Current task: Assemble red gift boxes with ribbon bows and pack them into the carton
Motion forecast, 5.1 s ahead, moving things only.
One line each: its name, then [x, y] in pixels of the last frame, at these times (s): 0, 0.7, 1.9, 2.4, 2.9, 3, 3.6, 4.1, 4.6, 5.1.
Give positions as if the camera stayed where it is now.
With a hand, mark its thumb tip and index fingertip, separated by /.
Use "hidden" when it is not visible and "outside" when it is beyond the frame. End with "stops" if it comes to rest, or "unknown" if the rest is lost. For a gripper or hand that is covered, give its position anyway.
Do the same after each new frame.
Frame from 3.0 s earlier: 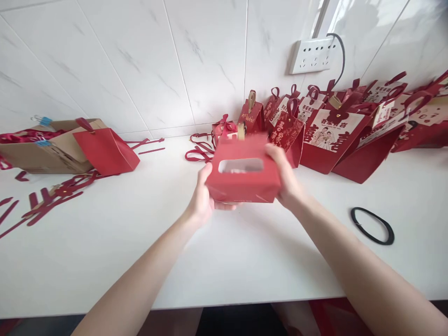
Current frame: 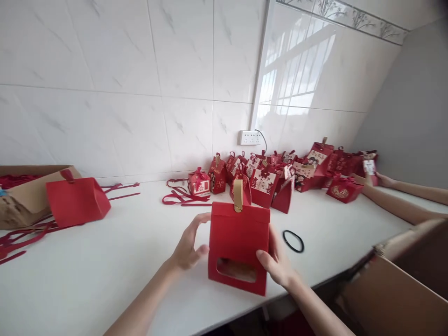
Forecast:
red window gift box with gold loop handle: [239, 246] [337, 334] outside outside outside outside outside outside outside outside
left hand: [211, 244]/[216, 218] [313, 250]/[304, 249] [362, 280]/[339, 276] [386, 303]/[365, 298] [383, 309]/[366, 320] [382, 309]/[359, 322] [370, 307]/[339, 316] [364, 306]/[348, 319] [374, 317]/[347, 324] [384, 312]/[353, 321]
right hand: [259, 246]/[248, 219] [359, 312]/[345, 265] [395, 290]/[389, 293] [394, 305]/[373, 295] [420, 330]/[381, 310] [422, 330]/[380, 309] [412, 325]/[387, 326] [399, 315]/[389, 317] [420, 332]/[393, 327] outside/[392, 315]

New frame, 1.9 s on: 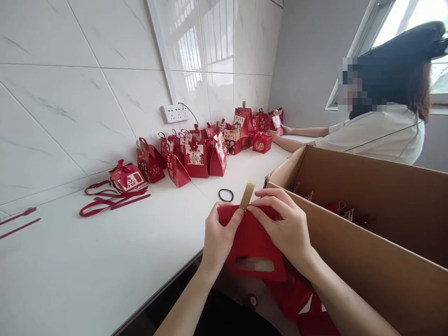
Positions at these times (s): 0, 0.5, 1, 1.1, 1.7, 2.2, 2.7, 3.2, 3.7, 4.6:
red window gift box with gold loop handle: [252, 246] [251, 262] [249, 271] [249, 273] [244, 275] [241, 264] [242, 273] [243, 277] [243, 280] [260, 247]
left hand: [241, 207]/[235, 211] [249, 215]/[246, 217] [248, 219]/[244, 230] [248, 219]/[240, 233] [244, 221]/[229, 237] [240, 223]/[232, 236] [244, 227]/[231, 240] [244, 221]/[231, 236] [246, 224]/[227, 240] [257, 228]/[254, 235]
right hand: [253, 204]/[251, 208] [253, 214]/[244, 213] [256, 221]/[245, 220] [257, 221]/[244, 220] [254, 221]/[248, 228] [249, 219]/[247, 223] [254, 223]/[248, 227] [255, 224]/[243, 221] [259, 224]/[242, 227] [269, 209]/[262, 194]

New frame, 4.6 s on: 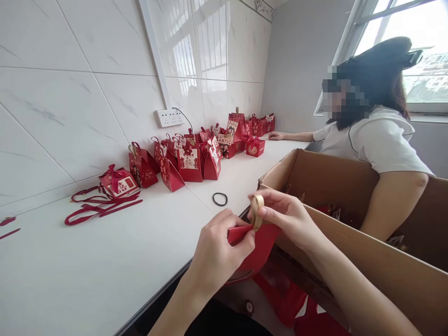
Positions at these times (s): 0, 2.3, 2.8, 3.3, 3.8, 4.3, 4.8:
red window gift box with gold loop handle: [252, 250] [422, 271] [418, 263] [413, 254] hidden hidden hidden
left hand: [249, 231]/[247, 238] [275, 198]/[281, 194] [276, 198]/[281, 193] [277, 197]/[285, 192] [175, 238]/[180, 223] unknown
right hand: [260, 212]/[254, 197] [426, 261]/[437, 262] unknown

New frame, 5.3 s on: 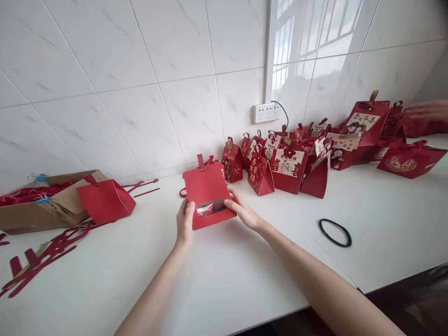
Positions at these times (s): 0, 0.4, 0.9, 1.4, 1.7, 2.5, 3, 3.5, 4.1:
red window gift box with red loop handle: [209, 195] [216, 207] [209, 210] [207, 208] [208, 216] [199, 205] [200, 203] [207, 224] [228, 222]
left hand: [194, 200]/[197, 195] [192, 198]/[202, 190] [199, 204]/[204, 203] [202, 209]/[210, 202] [188, 200]/[180, 190] [211, 215]/[212, 216] [205, 214]/[212, 221] [211, 215]/[214, 214] [226, 220]/[224, 210]
right hand: [223, 199]/[222, 191] [231, 192]/[219, 202] [231, 206]/[224, 202] [210, 221]/[214, 191] [222, 209]/[219, 212] [226, 209]/[220, 215] [225, 211]/[216, 214] [223, 209]/[219, 211] [239, 183]/[241, 189]

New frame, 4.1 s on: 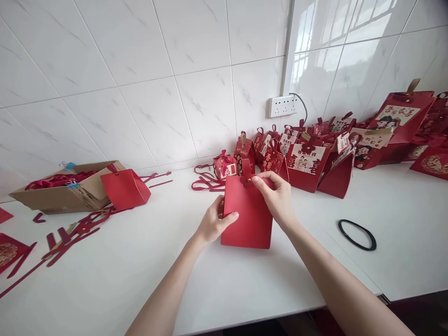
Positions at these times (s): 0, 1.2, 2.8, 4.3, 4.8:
red window gift box with red loop handle: [247, 212] [231, 202] hidden outside outside
left hand: [239, 212]/[237, 202] [216, 195]/[218, 200] [421, 281]/outside unknown
right hand: [255, 175]/[256, 182] [243, 187]/[234, 195] unknown

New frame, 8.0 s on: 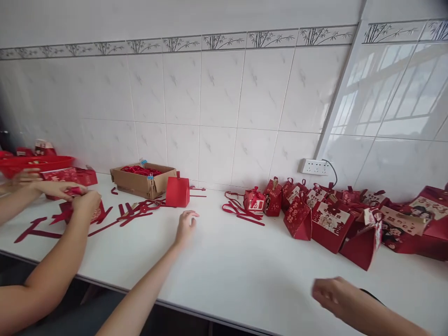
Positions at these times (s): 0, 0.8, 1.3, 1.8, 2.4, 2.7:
red window gift box with red loop handle: [178, 192] [180, 193] [181, 191] [180, 191] [229, 197] [268, 207]
left hand: [197, 222]/[204, 219] [187, 206]/[182, 207] [184, 201]/[178, 200] [183, 199]/[178, 199] [220, 205]/[221, 211] [255, 218]/[254, 227]
right hand: [319, 294]/[326, 311] [257, 248]/[256, 259] [257, 249]/[256, 259] [258, 246]/[259, 257] [267, 231]/[263, 239] [277, 214]/[273, 213]

